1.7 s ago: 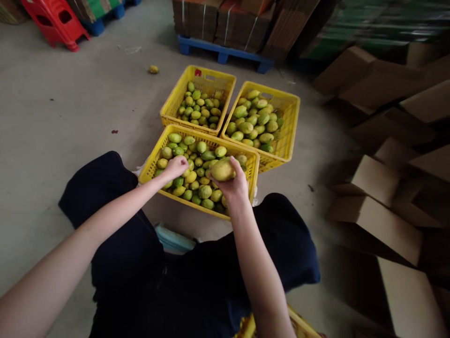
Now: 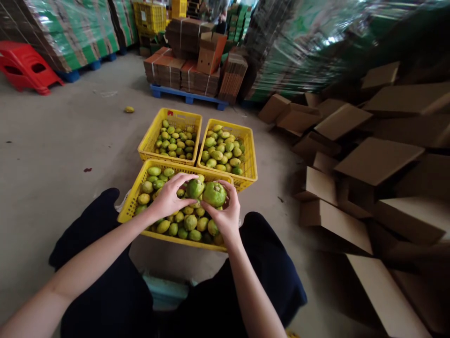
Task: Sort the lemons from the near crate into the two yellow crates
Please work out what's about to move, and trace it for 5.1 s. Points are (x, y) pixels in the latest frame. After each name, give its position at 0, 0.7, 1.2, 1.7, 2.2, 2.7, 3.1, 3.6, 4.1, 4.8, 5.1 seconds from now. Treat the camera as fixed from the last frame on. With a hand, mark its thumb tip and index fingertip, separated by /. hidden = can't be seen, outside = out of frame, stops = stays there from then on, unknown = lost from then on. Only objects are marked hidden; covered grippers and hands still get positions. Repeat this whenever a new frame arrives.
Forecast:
left hand: (196, 199)/(199, 178) (196, 198)/(199, 178) (189, 191)/(196, 184) (190, 192)/(196, 179) (195, 192)/(197, 177) (193, 191)/(194, 179) (191, 189)/(196, 180) (193, 188)/(196, 185) (194, 185)/(194, 178) (190, 179)/(198, 185) (195, 188)/(195, 184)
right hand: (204, 201)/(217, 183) (205, 198)/(217, 179) (220, 184)/(214, 185) (227, 181)/(218, 182) (224, 181)/(215, 183) (222, 184)/(214, 184) (222, 185)/(214, 185) (223, 185)/(215, 185) (220, 180)/(215, 180) (225, 180)/(214, 180) (221, 181)/(215, 180)

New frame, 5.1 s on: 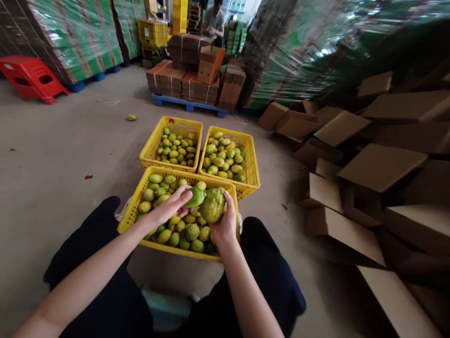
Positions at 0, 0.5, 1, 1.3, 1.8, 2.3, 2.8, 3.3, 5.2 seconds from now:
large bumpy green-yellow lemon: (212, 206) (212, 203) (214, 202) (213, 200) (209, 199) (211, 198) (213, 199) (204, 200) (196, 218)
small oval pale green lemon: (195, 197) (192, 192) (194, 198) (190, 194) (186, 189) (188, 190) (190, 192) (186, 187) hidden
left hand: (197, 197)/(197, 192) (198, 197)/(193, 186) (194, 192)/(197, 192) (196, 195)/(196, 190) (194, 200)/(191, 180) (194, 202)/(193, 181) (194, 203)/(194, 184) (186, 181)/(188, 186) (169, 225)/(168, 218)
right hand: (224, 189)/(217, 188) (218, 192)/(215, 191) (222, 190)/(215, 192) (223, 190)/(213, 191) (201, 207)/(215, 191) (202, 206)/(219, 191) (202, 206)/(221, 192) (209, 189)/(203, 190) (198, 212)/(196, 210)

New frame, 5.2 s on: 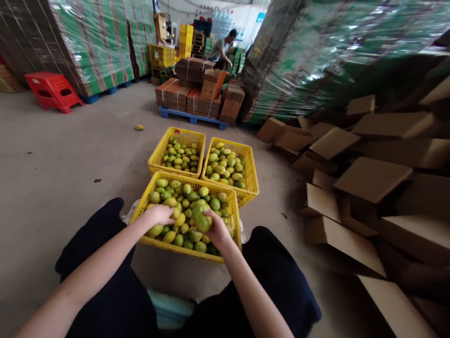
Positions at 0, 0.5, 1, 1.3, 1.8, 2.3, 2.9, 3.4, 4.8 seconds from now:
large bumpy green-yellow lemon: (202, 216) (222, 168) hidden hidden hidden hidden hidden hidden hidden
round green lemon: hidden hidden hidden hidden hidden (180, 199) (160, 182) (166, 176) (191, 185)
plump yellow lemon: hidden hidden hidden hidden hidden hidden hidden (189, 205) (210, 189)
left hand: (175, 225)/(174, 218) (172, 216)/(173, 207) (170, 220)/(169, 215) (168, 222)/(166, 216) (174, 212)/(173, 208) (186, 189)/(184, 190) (164, 173)/(161, 174) (169, 174)/(168, 172) (188, 186)/(190, 180)
right hand: (204, 210)/(201, 209) (223, 173)/(220, 172) (221, 214)/(222, 209) (214, 223)/(215, 215) (206, 216)/(211, 206) (203, 187)/(203, 191) (172, 222)/(177, 218) (183, 206)/(187, 202) (209, 192)/(210, 185)

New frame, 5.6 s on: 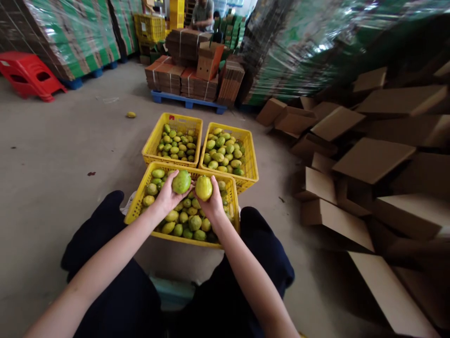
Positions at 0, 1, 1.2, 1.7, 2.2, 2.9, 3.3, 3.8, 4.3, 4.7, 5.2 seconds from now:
round green lemon: (181, 182) (179, 189) (180, 192) (192, 193) (189, 190) (218, 204) (234, 220) (214, 200) (208, 202) (201, 203) (210, 191)
plump yellow lemon: (204, 188) (198, 186) (193, 185) (174, 182) (175, 189) (175, 199) (184, 205) (176, 188) (182, 191) (178, 198) (179, 186)
left hand: (179, 171)/(185, 171) (178, 178)/(184, 177) (179, 182)/(182, 178) (170, 168)/(176, 171) unknown
right hand: (210, 173)/(204, 178) (200, 178)/(197, 174) (176, 192)/(184, 178) (179, 202)/(192, 180) (181, 193)/(193, 179) (225, 191)/(217, 193) (244, 203)/(232, 206) (216, 188)/(214, 188) (212, 184)/(206, 189) (204, 190)/(199, 193) (213, 180)/(208, 176)

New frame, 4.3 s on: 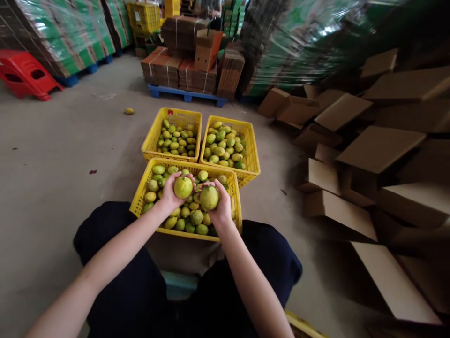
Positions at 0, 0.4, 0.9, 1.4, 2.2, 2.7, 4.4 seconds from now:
round green lemon: (209, 197) (202, 198) (211, 186) (210, 187) (211, 189) (185, 133) hidden
plump yellow lemon: (183, 187) (179, 194) (180, 182) (190, 179) (186, 181) (161, 169) hidden
left hand: (181, 174)/(187, 173) (178, 177)/(182, 181) (178, 172)/(183, 165) (181, 171)/(191, 163) (181, 172)/(185, 163) (154, 165)/(157, 156) (170, 200)/(169, 197)
right hand: (213, 179)/(206, 184) (205, 185)/(199, 188) (214, 175)/(209, 170) (220, 178)/(218, 173) (217, 180)/(217, 175) (195, 142)/(189, 141) (207, 170)/(214, 177)

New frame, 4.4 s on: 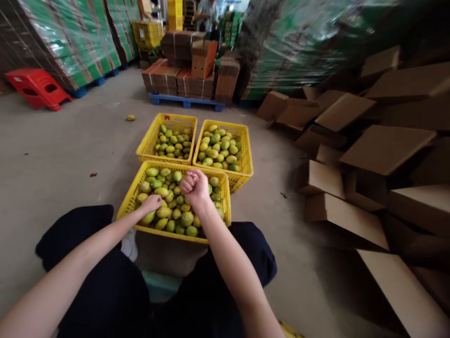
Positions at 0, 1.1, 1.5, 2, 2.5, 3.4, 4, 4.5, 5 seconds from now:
large green lemon: hidden (179, 176) (200, 177) (201, 171) (186, 166) (185, 168) (184, 177) (186, 176) (191, 179)
oval yellow lemon: hidden hidden (164, 212) (171, 177) (165, 162) (169, 170) (169, 178) (166, 173) (163, 179)
left hand: (161, 201)/(159, 197) (162, 162)/(164, 163) (170, 209)/(164, 206) (172, 183)/(171, 177) (169, 172)/(166, 158) (172, 180)/(171, 163) (168, 169)/(176, 166) (163, 165)/(171, 161) (162, 168)/(169, 166)
right hand: (190, 169)/(195, 175) (183, 164)/(178, 168) (202, 162)/(200, 168) (207, 160)/(203, 163) (177, 173)/(189, 157) (180, 174)/(187, 161) (182, 165)/(183, 169) (190, 164)/(183, 168) (193, 164)/(186, 169)

